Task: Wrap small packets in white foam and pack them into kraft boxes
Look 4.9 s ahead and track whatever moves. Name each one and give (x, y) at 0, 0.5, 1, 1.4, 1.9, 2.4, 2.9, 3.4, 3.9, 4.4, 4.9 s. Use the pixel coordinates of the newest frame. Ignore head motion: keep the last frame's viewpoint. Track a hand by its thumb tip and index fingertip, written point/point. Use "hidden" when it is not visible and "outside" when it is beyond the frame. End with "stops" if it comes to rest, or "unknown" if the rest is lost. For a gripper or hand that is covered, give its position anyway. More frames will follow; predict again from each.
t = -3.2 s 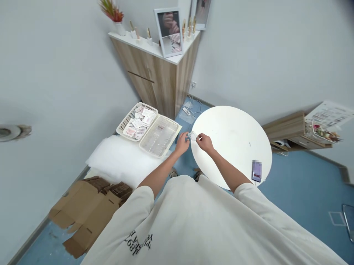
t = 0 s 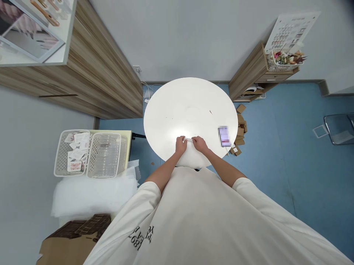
left hand: (185, 140)/(185, 138) (186, 139)/(186, 138) (186, 139)/(186, 137) (185, 144)/(183, 138) (186, 149)/(185, 144) (178, 147)/(177, 142) (148, 153)/(147, 148) (95, 161)/(94, 154) (76, 157)/(74, 152) (76, 158)/(75, 155) (59, 156)/(60, 149)
right hand: (194, 140)/(191, 140) (194, 139)/(191, 141) (195, 142)/(192, 142) (196, 139)/(193, 136) (195, 146)/(192, 143) (192, 142)/(189, 139) (163, 146)/(159, 145) (113, 156)/(110, 155) (96, 155)/(93, 155) (94, 154)/(92, 154) (101, 151)/(99, 150)

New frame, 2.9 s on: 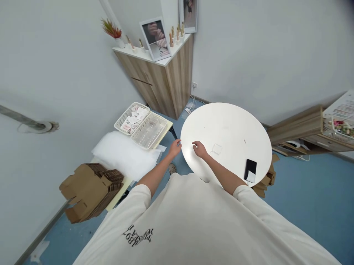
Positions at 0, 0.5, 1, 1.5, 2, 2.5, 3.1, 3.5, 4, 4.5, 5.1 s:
small white packet with black lettering: hidden hidden hidden hidden (132, 115) (192, 134) (220, 155) (219, 157) (217, 158) (214, 156) (214, 156)
left hand: (181, 144)/(181, 141) (145, 130)/(147, 126) (134, 122)/(134, 118) (132, 123)/(132, 121) (131, 115)/(133, 112) (185, 133)/(189, 132) (221, 154)/(221, 156) (217, 155)/(217, 156) (210, 155)/(211, 154) (207, 159)/(210, 156) (211, 150)/(213, 147)
right hand: (195, 146)/(192, 144) (158, 133)/(156, 132) (148, 127)/(146, 126) (147, 126)/(145, 125) (153, 126)/(151, 124) (194, 135)/(195, 134) (220, 158)/(220, 156) (224, 160)/(223, 158) (220, 162)/(221, 160) (219, 161)/(218, 159) (223, 155)/(223, 151)

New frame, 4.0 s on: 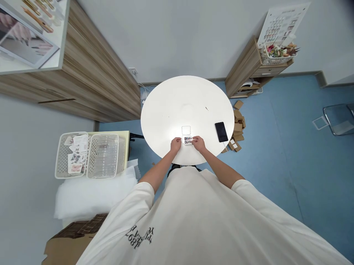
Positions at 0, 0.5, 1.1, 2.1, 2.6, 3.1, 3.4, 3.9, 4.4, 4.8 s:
small clear plastic case: (186, 135) (186, 135) (186, 134) (187, 137) (186, 137) (190, 136) (198, 133) (204, 128) stops
small white packet with black lettering: (189, 140) (186, 139) (186, 139) (187, 136) (186, 137) (190, 136) (198, 133) (204, 128) stops
left hand: (181, 141)/(182, 139) (181, 145)/(183, 141) (181, 135)/(181, 130) (182, 140)/(183, 134) (182, 148)/(185, 140) (187, 151)/(188, 140) (196, 148)/(197, 137) (203, 143)/(204, 133) (201, 141)/(203, 130) (184, 144)/(184, 135)
right hand: (193, 142)/(193, 139) (191, 141)/(190, 140) (193, 134)/(192, 130) (192, 133)/(190, 132) (190, 145)/(189, 138) (192, 147)/(191, 138) (202, 143)/(201, 135) (208, 137)/(207, 131) (209, 136)/(208, 129) (196, 138)/(194, 133)

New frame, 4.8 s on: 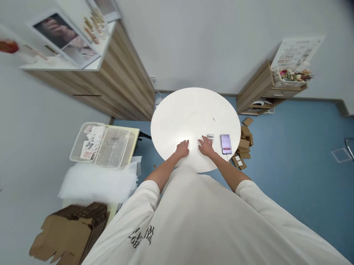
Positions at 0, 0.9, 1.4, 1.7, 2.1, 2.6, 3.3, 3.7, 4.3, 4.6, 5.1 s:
white foam sheet: hidden hidden hidden hidden (86, 191) (92, 190) (148, 153) (173, 147) (181, 144) (180, 142) (178, 141)
left hand: (187, 150)/(188, 141) (121, 197)/(121, 188) (116, 203)/(115, 194) (115, 201)/(113, 191) (110, 203)/(105, 193) (107, 202)/(108, 195) (151, 169)/(149, 160) (173, 161)/(172, 154) (177, 160)/(177, 153) (176, 158)/(178, 151) (177, 151)/(179, 144)
right hand: (199, 146)/(198, 141) (130, 185)/(130, 180) (119, 187)/(119, 183) (116, 188)/(117, 184) (99, 194)/(103, 189) (104, 187)/(105, 184) (165, 154)/(164, 146) (189, 144)/(187, 139) (196, 143)/(195, 139) (195, 151)/(192, 148) (192, 150)/(192, 147)

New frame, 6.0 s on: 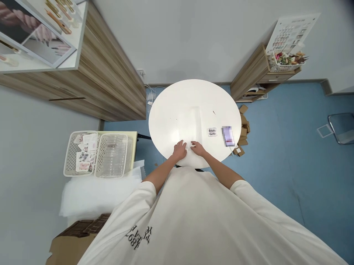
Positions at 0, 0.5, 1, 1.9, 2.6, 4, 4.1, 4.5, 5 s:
small clear plastic case: (212, 132) (212, 133) (203, 135) (191, 136) (192, 136) (193, 147) (193, 145) hidden hidden
small white packet with black lettering: (212, 132) (212, 133) (203, 135) (191, 136) (192, 136) hidden hidden hidden hidden
white foam sheet: (189, 128) (189, 128) (189, 128) (189, 128) (189, 125) (191, 136) (191, 135) stops
left hand: (185, 151)/(186, 144) (188, 155)/(190, 147) (188, 156)/(190, 148) (185, 153)/(188, 147) (187, 144)/(190, 138) (191, 151)/(192, 145) (191, 149)/(192, 144) (189, 140)/(191, 134) (189, 143)/(191, 133)
right hand: (193, 147)/(191, 142) (212, 137)/(210, 132) (205, 139)/(203, 133) (199, 149)/(197, 146) (198, 136)/(197, 136) (198, 149)/(194, 147) (197, 147)/(194, 146) (195, 135)/(192, 135) (199, 135)/(201, 131)

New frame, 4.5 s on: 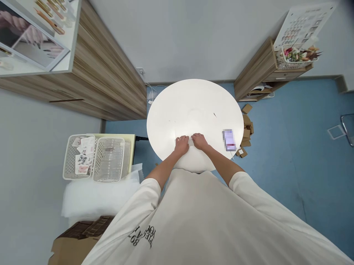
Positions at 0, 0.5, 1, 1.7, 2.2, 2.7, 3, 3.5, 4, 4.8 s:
white foam sheet: (189, 135) (190, 135) (189, 141) (184, 137) (184, 139) (184, 139) (185, 138) (188, 135) (188, 136) (190, 145)
left hand: (187, 145)/(189, 138) (187, 148)/(190, 137) (188, 156)/(192, 147) (187, 157)/(191, 150) (182, 153)/(180, 146) (181, 148)/(177, 147) (181, 147)/(177, 146) (191, 147)/(190, 145) (188, 148)/(190, 143) (189, 153)/(190, 151)
right hand: (194, 140)/(191, 139) (198, 139)/(200, 135) (198, 146)/(203, 143) (195, 147)/(194, 144) (194, 150)/(191, 147) (192, 148)/(190, 146) (192, 148)/(190, 145) (193, 148)/(191, 144) (196, 151)/(191, 147) (193, 154)/(192, 151)

